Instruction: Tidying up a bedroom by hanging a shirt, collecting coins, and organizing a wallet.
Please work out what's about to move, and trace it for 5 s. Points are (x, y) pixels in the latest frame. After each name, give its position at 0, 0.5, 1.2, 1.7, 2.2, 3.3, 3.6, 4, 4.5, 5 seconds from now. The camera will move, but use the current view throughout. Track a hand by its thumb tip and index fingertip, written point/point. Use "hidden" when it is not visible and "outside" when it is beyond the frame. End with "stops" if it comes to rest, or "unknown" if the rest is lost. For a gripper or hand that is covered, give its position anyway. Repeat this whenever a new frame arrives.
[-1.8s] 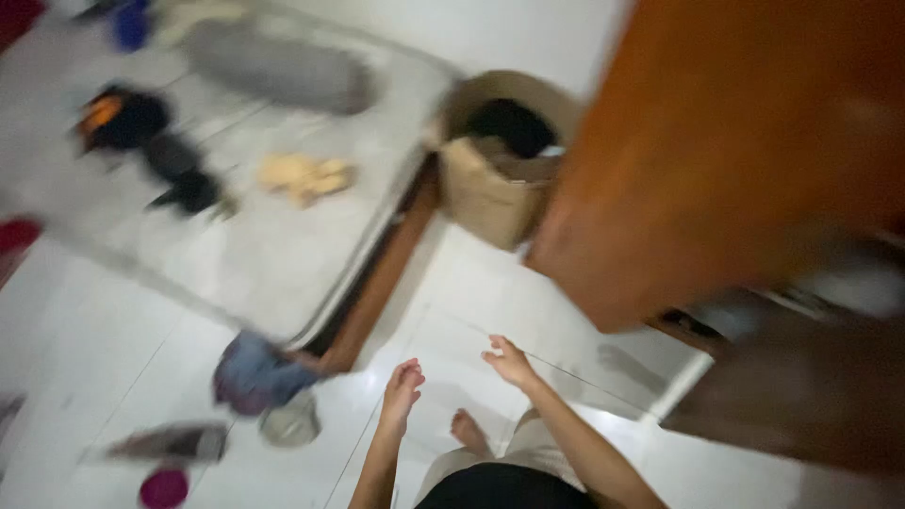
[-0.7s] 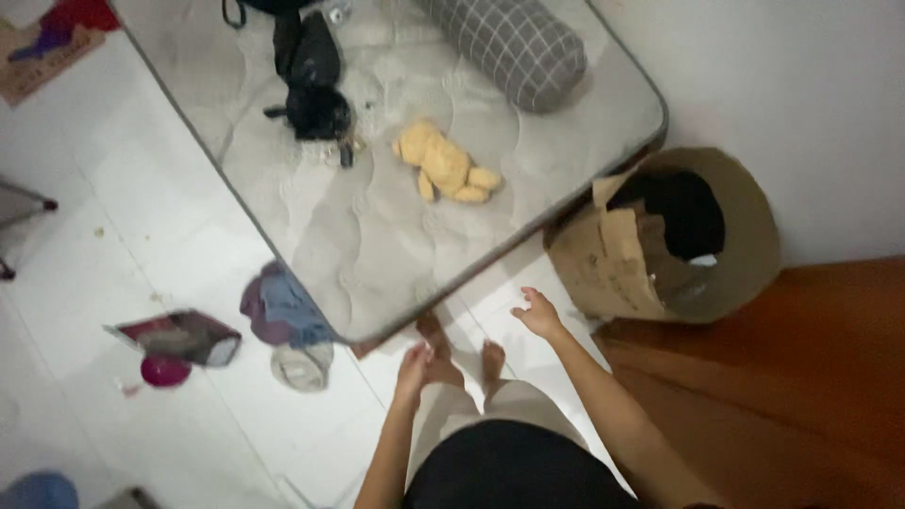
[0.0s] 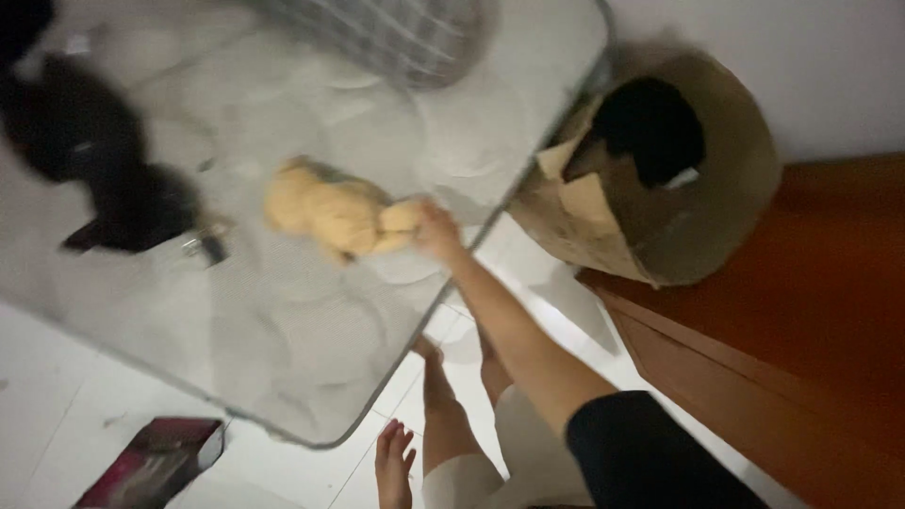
yellow teddy bear: (344, 215) (454, 202) (620, 181) (620, 181) (620, 181) (620, 181) (620, 181) hidden hidden hidden
black plastic bag: (99, 158) (99, 158) (99, 158) (99, 158) (98, 159) (333, 290) (355, 368) (268, 496) outside outside
left hand: (398, 429)/(397, 422) (425, 336)/(418, 331) (384, 298)/(352, 288) (227, 237)/(169, 228) (237, 247)/(200, 234) (322, 339)/(338, 328) (297, 464)/(291, 429) outside outside outside
right hand: (409, 237)/(421, 198) (499, 207)/(513, 183) (451, 216)/(462, 179) (286, 226)/(278, 188) (148, 188)/(88, 173) (367, 314)/(360, 311) (395, 352)/(387, 347) outside/(288, 500) outside outside

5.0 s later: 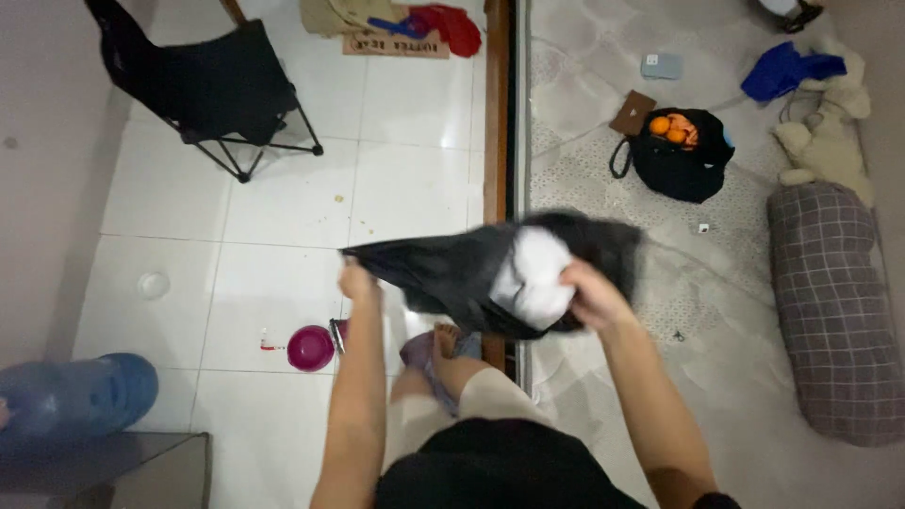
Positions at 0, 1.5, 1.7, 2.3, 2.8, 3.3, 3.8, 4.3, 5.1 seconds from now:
white shirt: (534, 277) outside outside outside outside outside outside outside outside
left hand: (346, 250)/(362, 260) outside outside outside outside outside outside outside outside
right hand: (556, 278)/(546, 276) outside outside outside outside outside outside outside outside

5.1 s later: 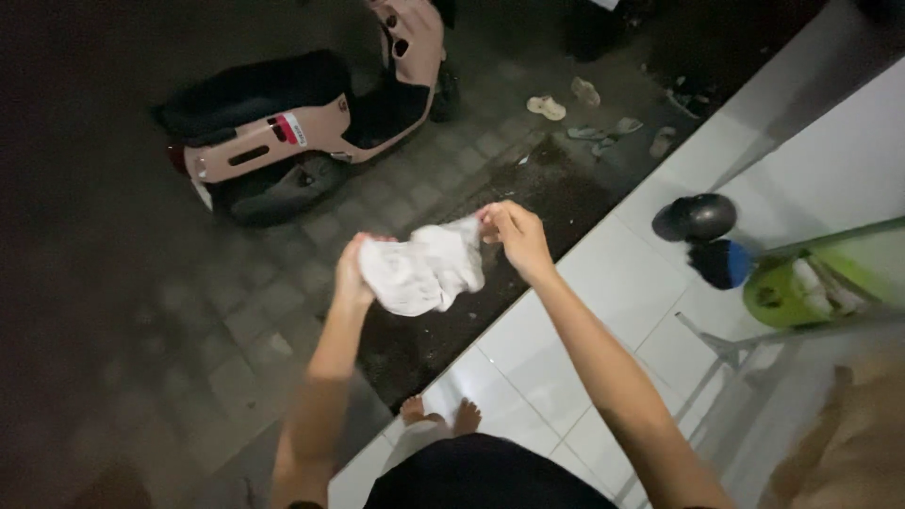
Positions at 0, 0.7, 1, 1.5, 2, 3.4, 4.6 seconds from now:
white shirt: (423, 267) (469, 239) (507, 257) (630, 277) (717, 227) (851, 232) (858, 189)
left hand: (364, 228)/(380, 232) (404, 248)/(430, 250) (484, 264)/(481, 217) (619, 268)/(624, 250) (653, 171)/(654, 171) (807, 215)/(796, 214) (889, 172)/(878, 170)
right hand: (496, 202)/(482, 214) (473, 214)/(471, 209) (543, 233)/(569, 211) (713, 273)/(729, 262) (837, 244)/(828, 249) outside outside

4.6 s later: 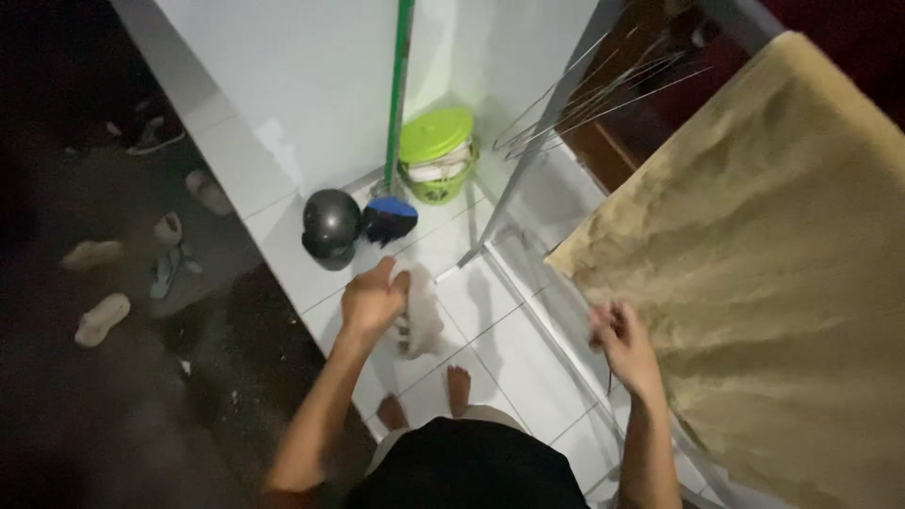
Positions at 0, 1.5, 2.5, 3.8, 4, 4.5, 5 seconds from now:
white shirt: (416, 311) (371, 320) (380, 314) (407, 290) (394, 296) (390, 300) (396, 293)
wire hanger: (605, 346) (499, 388) (614, 193) (650, 142) stops
wire hanger: (587, 102) (587, 102) (587, 102) (587, 102) (587, 102) (605, 93) (506, 275)
left hand: (404, 276)/(391, 261) (400, 272)/(372, 271) (379, 275)/(380, 265) (396, 244)/(399, 238) (382, 251)/(384, 244) (383, 256)/(379, 253) (377, 243)/(375, 237)
right hand: (596, 316)/(599, 314) (541, 376)/(526, 413) (677, 113)/(642, 155) (542, 79)/(576, 62) (566, 90)/(618, 83) (615, 89)/(618, 77) (501, 280)/(494, 274)

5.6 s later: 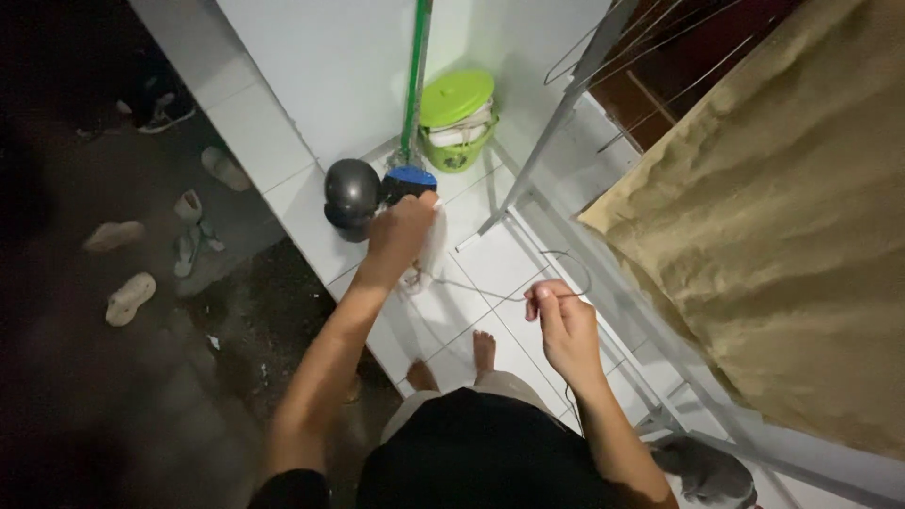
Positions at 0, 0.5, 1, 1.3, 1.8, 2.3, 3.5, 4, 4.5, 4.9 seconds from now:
white shirt: (424, 254) (420, 237) (471, 222) (517, 210) (558, 166) (560, 191) (447, 295) (471, 304) (485, 313) (519, 355)
wire hanger: (512, 314) (464, 285) (515, 307) (550, 281) (541, 232) (585, 269) (463, 257) (557, 273) (578, 240) (540, 295)
left hand: (430, 209)/(426, 210) (463, 231)/(459, 221) (441, 252)/(419, 244) (464, 271)/(448, 248) (461, 318)/(471, 300) (480, 249)/(474, 229) (460, 261)/(458, 243) (376, 240)/(382, 253) (380, 267)/(386, 240) (443, 367)/(453, 362)
right hand: (543, 288)/(526, 302) (463, 275)/(458, 277) (573, 321)/(550, 325) (643, 252)/(617, 260) (601, 208)/(580, 214) (703, 279)/(667, 279) (454, 275)/(448, 222) (575, 260)/(555, 255) (634, 251)/(617, 255) (564, 283)/(559, 265)

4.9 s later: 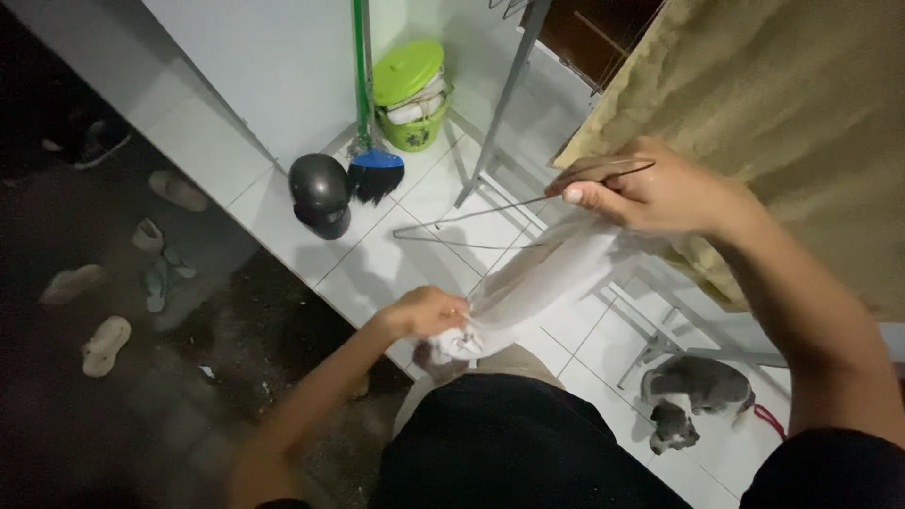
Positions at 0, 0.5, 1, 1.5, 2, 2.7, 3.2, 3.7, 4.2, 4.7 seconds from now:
white shirt: (530, 290) (544, 251) (508, 259) (505, 203) (510, 197) (524, 202) (543, 94) (564, 71) (595, 30) hidden
wire hanger: (544, 219) (580, 218) (534, 199) (502, 167) (505, 159) (537, 174) (582, 36) (607, 11) hidden hidden
left hand: (455, 324)/(463, 319) (437, 262)/(424, 251) (530, 201)/(543, 176) (513, 127)/(528, 125) (489, 129)/(489, 147) (477, 162)/(466, 142) (498, 155)/(501, 161) (486, 164)/(485, 179) (477, 258)/(466, 255) (601, 410)/(603, 397)
right hand: (568, 199)/(558, 186) (600, 206)/(602, 216) (551, 174)/(541, 186) (583, 183)/(582, 163) (649, 129)/(650, 114) (535, 181)/(531, 185) (610, 5)/(600, 15) outside (529, 240)/(566, 229) outside

